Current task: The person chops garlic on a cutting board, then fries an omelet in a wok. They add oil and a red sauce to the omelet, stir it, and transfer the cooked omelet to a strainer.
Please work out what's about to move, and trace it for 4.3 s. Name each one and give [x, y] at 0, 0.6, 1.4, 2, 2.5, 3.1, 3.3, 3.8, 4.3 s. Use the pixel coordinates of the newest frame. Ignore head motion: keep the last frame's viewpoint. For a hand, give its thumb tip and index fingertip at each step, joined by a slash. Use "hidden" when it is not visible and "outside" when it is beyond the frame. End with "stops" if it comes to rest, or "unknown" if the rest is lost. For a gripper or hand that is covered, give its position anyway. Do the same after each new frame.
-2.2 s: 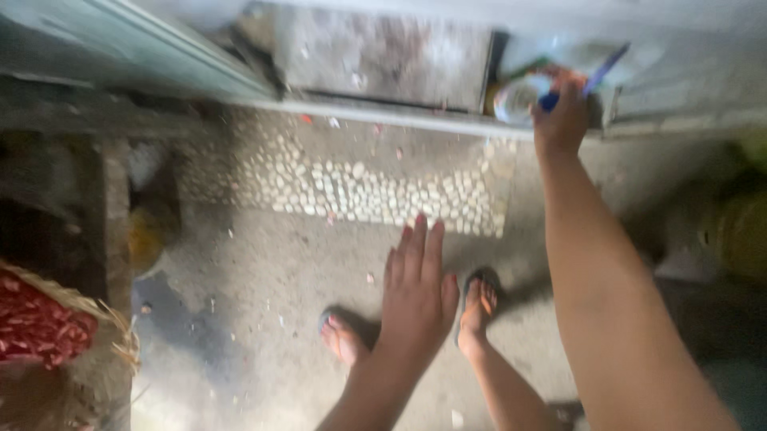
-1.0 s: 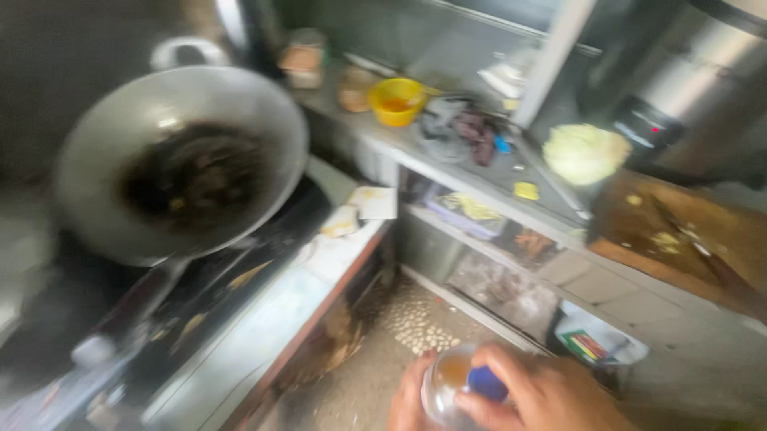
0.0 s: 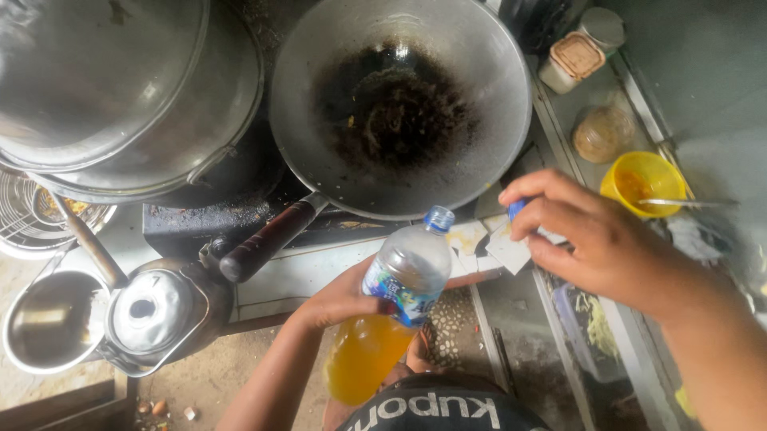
plastic bottle of cooking oil: [391, 299] [384, 305] [395, 278] [401, 359] outside outside outside outside outside
blue bottle cap: [520, 211] [512, 224] [522, 215] [468, 316] outside outside outside outside hidden
left hand: [391, 311]/[406, 257] [393, 278]/[392, 265] [401, 263]/[393, 239] [389, 384]/[411, 311] outside/[402, 414] outside outside outside outside
right hand: [520, 246]/[524, 237] [531, 245]/[523, 233] [524, 232]/[510, 207] [479, 341]/[454, 299] outside outside outside outside outside

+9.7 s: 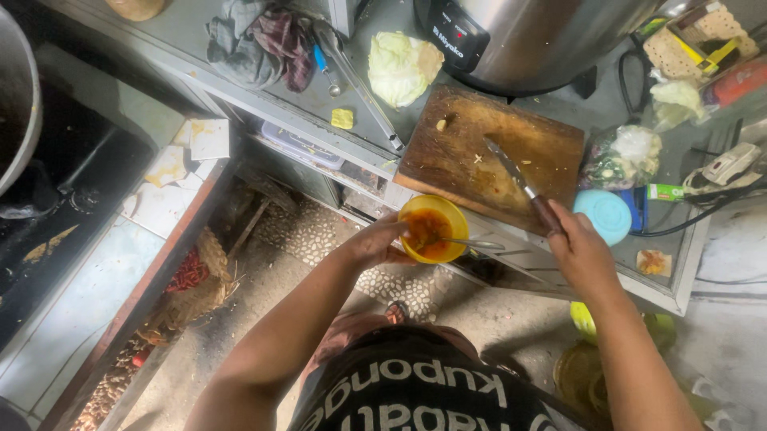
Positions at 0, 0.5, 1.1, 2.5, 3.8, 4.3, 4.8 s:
yellow plastic bowl: [433, 229] [430, 228] [415, 242] [44, 336] [5, 162] [16, 166] outside
metal spoon: [470, 243] [467, 243] [461, 251] [108, 289] outside outside outside
knife with brown handle: [524, 183] [546, 188] [500, 175] hidden hidden hidden hidden
left hand: [413, 227]/[422, 213] [413, 228]/[422, 212] [392, 255]/[397, 218] [30, 345]/[48, 320] outside outside outside
right hand: [549, 238]/[545, 204] [569, 241]/[568, 210] [525, 234]/[525, 198] [97, 279]/[117, 293] outside [1, 145]/outside outside/[3, 130]

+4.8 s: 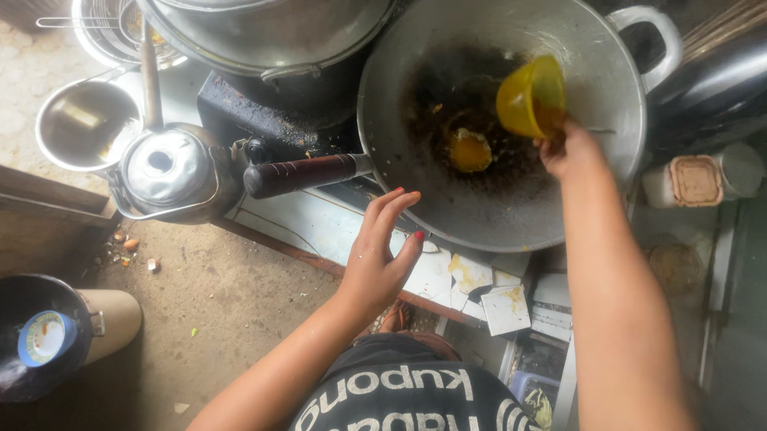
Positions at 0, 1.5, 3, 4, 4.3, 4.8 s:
yellow plastic bowl: [531, 98] [620, 322] stops
metal spatula with wooden handle: [149, 57] [149, 57] [149, 57] [78, 49] [112, 63] [125, 68]
small mesh strainer with wire handle: [134, 24] [134, 24] [134, 24] [134, 24] [150, 22] [163, 31]
browned omelet with red sauce: [151, 31] [151, 31] [151, 31] [151, 31] [166, 25] [182, 34]
left hand: [419, 238]/[416, 196] [358, 304]/[367, 255] outside [86, 59]/[79, 44] [58, 31]/[18, 17] [79, 7]/[91, 19]
right hand: [556, 116]/[550, 115] [542, 353]/[556, 350] [120, 129]/[130, 112] [75, 139]/[116, 114] [93, 151]/[145, 135] [103, 155]/[153, 144]

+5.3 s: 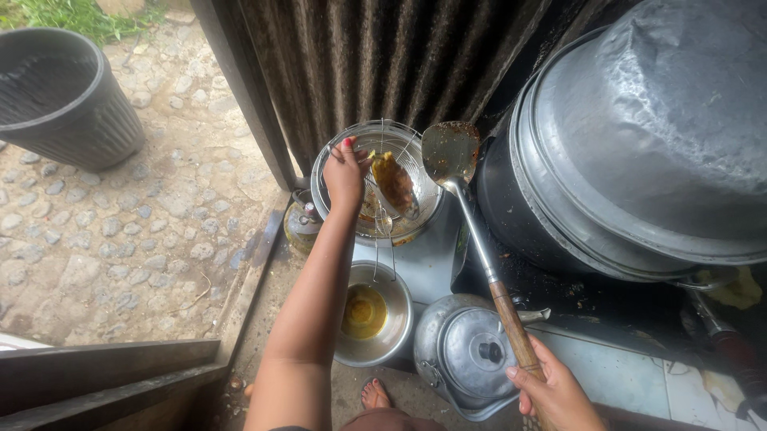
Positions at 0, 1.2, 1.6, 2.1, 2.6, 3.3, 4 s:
metal spatula with wooden handle: [485, 257] [462, 275] [518, 321] outside outside outside outside
small mesh strainer with wire handle: [388, 186] [364, 309] stops
browned omelet with red sauce: [392, 182] [383, 197] stops
pale yellow egg omelet: [733, 289] [733, 289] [733, 289] [733, 289] [733, 289] outside outside
left hand: [347, 142]/[357, 142] [248, 341]/[269, 320] [313, 352]/[303, 348] outside outside outside outside
right hand: [505, 366]/[513, 335] [513, 395]/[512, 345] outside/[600, 412] outside outside outside outside

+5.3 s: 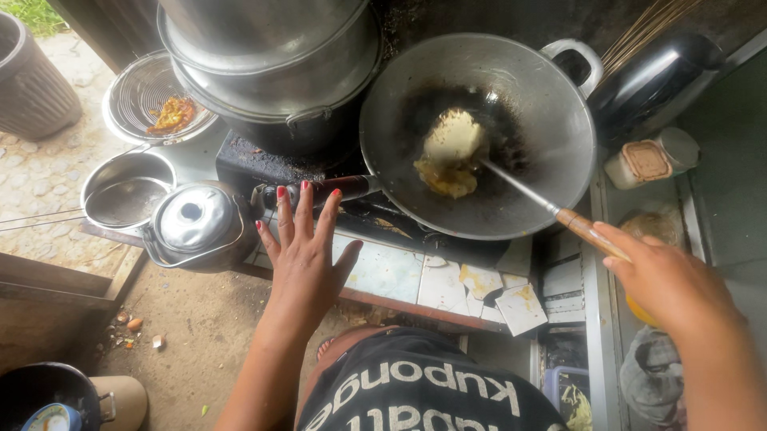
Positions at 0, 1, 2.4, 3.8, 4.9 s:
metal spatula with wooden handle: [527, 192] [534, 213] [539, 147] [530, 182] [565, 179]
pale yellow egg omelet: [446, 175] [447, 154] [440, 158] stops
right hand: [610, 261]/[604, 225] [621, 284]/[613, 244] [612, 211]/[610, 175] [601, 234]/[598, 202] [632, 233]/[633, 202]

